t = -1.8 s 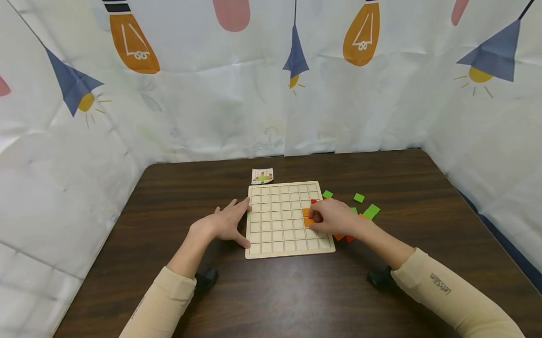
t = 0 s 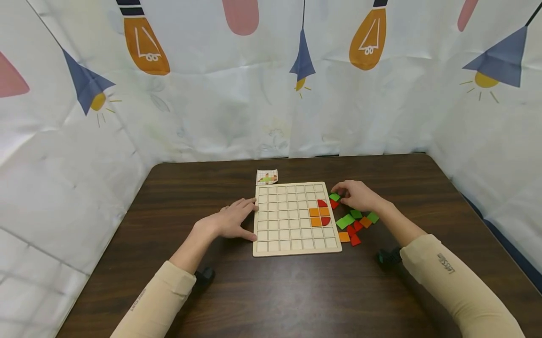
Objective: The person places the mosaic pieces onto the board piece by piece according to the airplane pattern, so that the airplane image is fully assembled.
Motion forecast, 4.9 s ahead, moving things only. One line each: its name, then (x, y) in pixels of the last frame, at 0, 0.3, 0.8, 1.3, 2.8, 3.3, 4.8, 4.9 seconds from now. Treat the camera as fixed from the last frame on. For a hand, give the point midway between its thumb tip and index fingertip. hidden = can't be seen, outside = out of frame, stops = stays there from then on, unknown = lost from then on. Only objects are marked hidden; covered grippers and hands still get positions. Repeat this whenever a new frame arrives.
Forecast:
green square tile: (335, 197) (336, 198) (335, 196) (334, 194) (308, 209) (306, 212) stops
right hand: (330, 197) (331, 198) (331, 199) (329, 197) (303, 211) (300, 214) (322, 210) (327, 210)

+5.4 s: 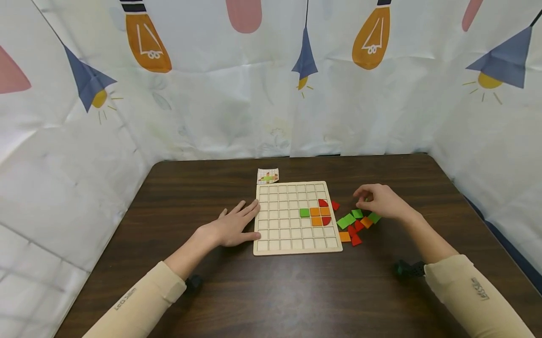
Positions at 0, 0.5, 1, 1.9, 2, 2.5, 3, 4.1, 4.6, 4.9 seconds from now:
green square tile: hidden (364, 200) (364, 199) (360, 195) (359, 195) (343, 199) (328, 203) (306, 217) stops
right hand: (350, 203) (360, 201) (360, 203) (358, 198) (356, 198) (341, 203) (324, 207) (302, 220) stops

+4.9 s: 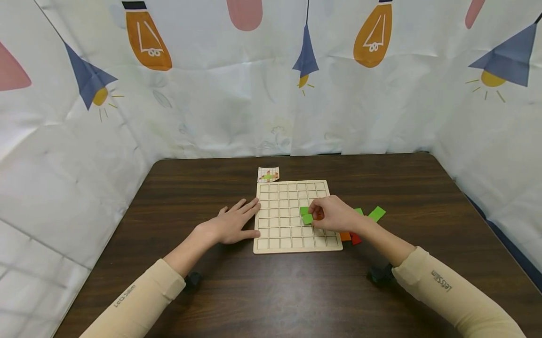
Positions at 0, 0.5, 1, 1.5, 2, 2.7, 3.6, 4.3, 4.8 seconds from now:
green square tile: (359, 211) (359, 211) (359, 211) hidden hidden (356, 211) (355, 205) (343, 203) (328, 202)
right hand: (304, 222) (303, 221) (301, 225) (309, 220) (332, 211) (349, 210) (352, 208) (339, 208) (324, 207)

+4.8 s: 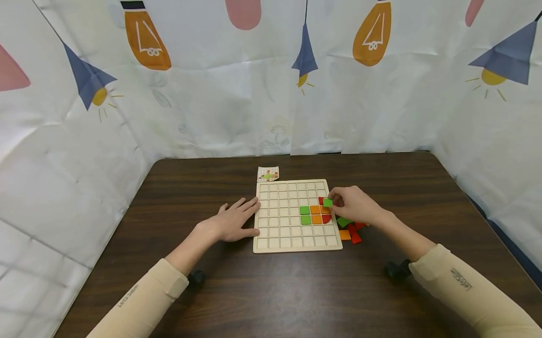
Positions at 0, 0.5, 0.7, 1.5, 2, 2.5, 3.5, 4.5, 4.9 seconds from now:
green square tile: (328, 202) (315, 206) (309, 207) (296, 210) stops
right hand: (323, 207) (309, 209) (303, 210) (289, 212) (287, 214) (293, 211) (335, 213) (345, 216) (344, 216)

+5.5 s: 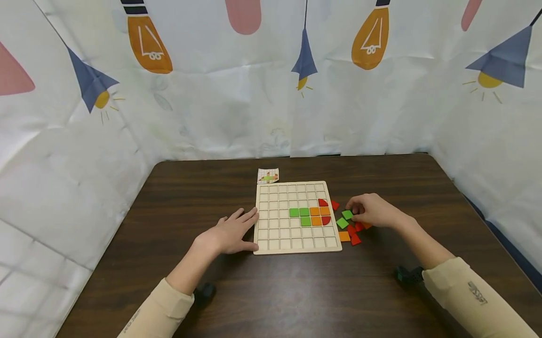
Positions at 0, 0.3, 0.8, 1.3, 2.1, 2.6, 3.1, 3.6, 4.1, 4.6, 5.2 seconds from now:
green square tile: (347, 214) (347, 213) (342, 207) (329, 210) (306, 214) (297, 220) stops
right hand: (343, 217) (343, 216) (339, 211) (325, 213) (301, 217) (291, 223) (289, 226) (288, 226) (290, 226) (313, 210) (335, 216)

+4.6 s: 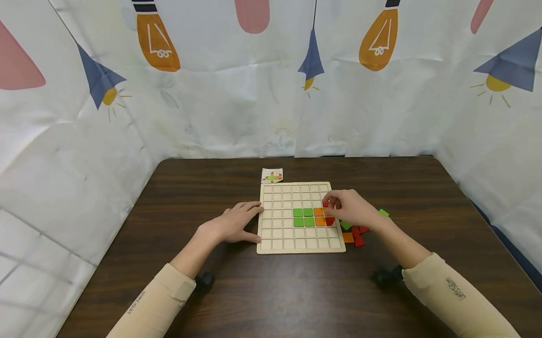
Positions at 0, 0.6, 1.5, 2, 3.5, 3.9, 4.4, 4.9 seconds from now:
green square tile: (346, 224) (346, 224) (348, 215) (347, 214) (331, 207) (322, 208) (311, 207) (297, 210)
right hand: (317, 211) (339, 217) (341, 214) (342, 216) (326, 211) (317, 211) (305, 211) (291, 213)

